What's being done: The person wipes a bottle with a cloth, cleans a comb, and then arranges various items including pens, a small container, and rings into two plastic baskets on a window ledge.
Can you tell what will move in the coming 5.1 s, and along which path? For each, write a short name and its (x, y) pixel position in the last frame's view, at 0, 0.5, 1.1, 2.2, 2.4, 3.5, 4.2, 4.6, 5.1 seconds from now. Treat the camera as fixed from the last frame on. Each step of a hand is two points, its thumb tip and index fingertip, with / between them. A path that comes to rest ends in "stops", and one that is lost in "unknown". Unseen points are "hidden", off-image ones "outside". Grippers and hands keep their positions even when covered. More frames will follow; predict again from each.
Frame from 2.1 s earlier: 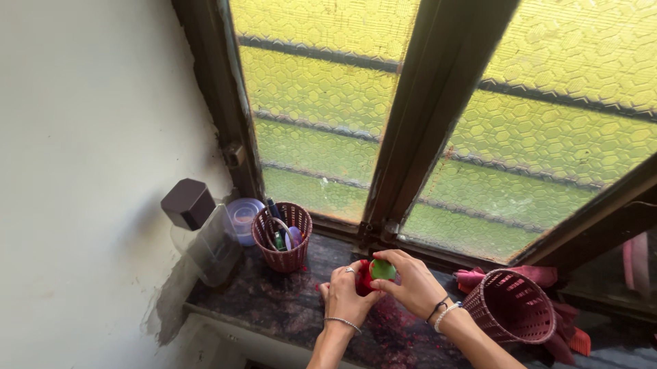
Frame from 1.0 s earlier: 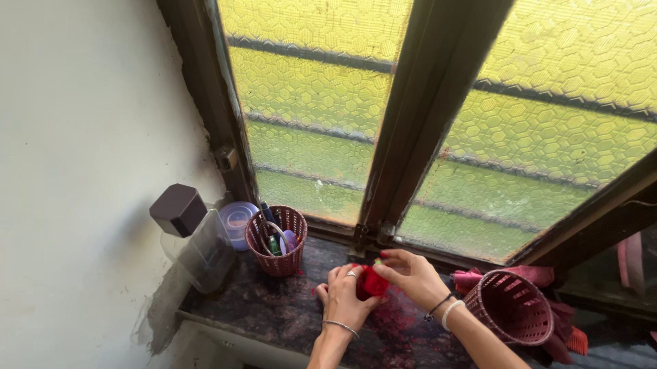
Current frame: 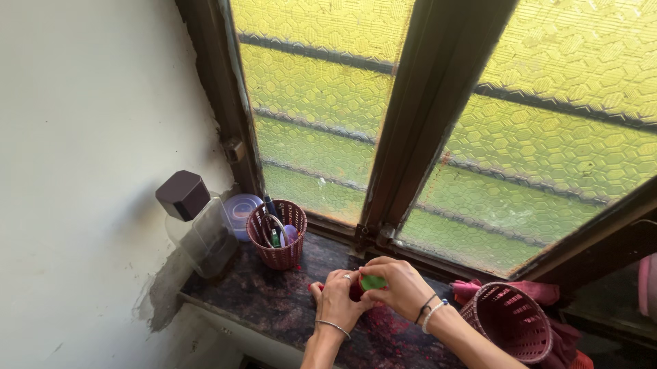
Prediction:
small red bottle: (357, 289) (362, 293) (373, 304) (382, 306) (384, 306) (394, 299) stops
green bottle lid: (373, 282) (381, 285) (390, 298) (386, 295) (387, 293) (399, 287) stops
pink cloth: (547, 311) (547, 311) (547, 311) (547, 311) (547, 311) (547, 311) (549, 304) (464, 235) (427, 252)
left hand: (376, 301)/(362, 276) (383, 310)/(359, 272) (390, 307)/(372, 287) (373, 281)/(372, 280) (372, 278)/(366, 280) (363, 245)/(371, 250) (401, 251)/(409, 251) (420, 234)/(444, 239) (394, 234)/(415, 241)
right hand: (366, 297)/(361, 269) (368, 296)/(377, 274) (383, 283)/(390, 280) (383, 279)/(386, 286) (384, 279)/(388, 284) (425, 264)/(419, 252) (553, 317)/(547, 301) (494, 276)/(483, 256) (423, 301)/(412, 285)

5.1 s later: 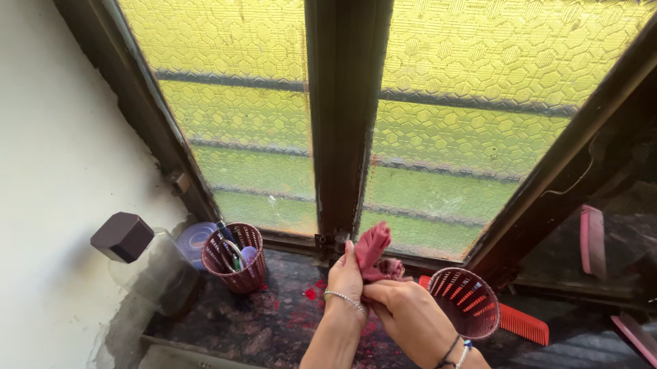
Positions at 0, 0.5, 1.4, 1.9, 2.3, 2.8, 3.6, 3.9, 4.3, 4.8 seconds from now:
small red bottle: (341, 310) (341, 310) (341, 310) (341, 310) (341, 310) (341, 310) (341, 310) (341, 310) (324, 314) (331, 315)
pink cloth: (376, 256) (359, 231) (394, 265) (374, 272) (356, 260) (379, 264) (345, 274) (353, 258) (334, 295) (347, 275)
left hand: (346, 243)/(369, 246) (336, 242)/(375, 235) (341, 237)/(334, 231) (373, 267)/(377, 258) (349, 271)/(367, 251) (361, 269)/(356, 264) (344, 253)/(337, 250) (334, 303)/(312, 273) (347, 314)/(328, 289) (351, 320)/(327, 293)
right hand: (371, 306)/(360, 293) (359, 276)/(349, 247) (410, 255)/(399, 243) (411, 239)/(408, 226) (384, 277)/(388, 222) (393, 255)/(396, 233) (336, 314)/(339, 242) (357, 277)/(349, 264) (349, 311)/(332, 285) (358, 288)/(350, 269)

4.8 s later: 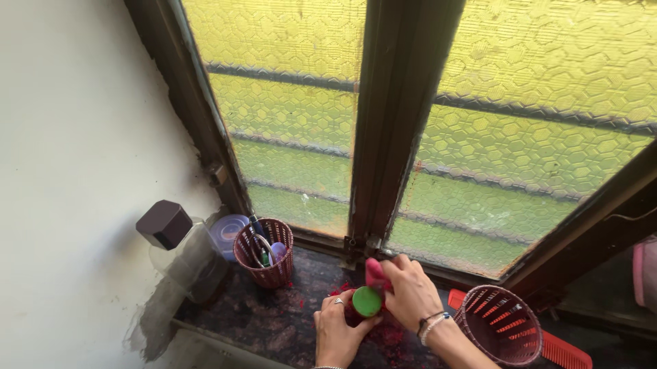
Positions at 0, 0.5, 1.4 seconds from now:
small red bottle: (361, 313) (376, 295) (372, 280)
green bottle lid: (366, 300) (378, 273) hidden
pink cloth: (377, 275) (394, 247) (380, 257)
left hand: (377, 320)/(353, 291) (375, 289)/(374, 269) (388, 283)/(368, 253)
right hand: (387, 289)/(380, 269) (395, 259)/(390, 233) (390, 267)/(371, 240)

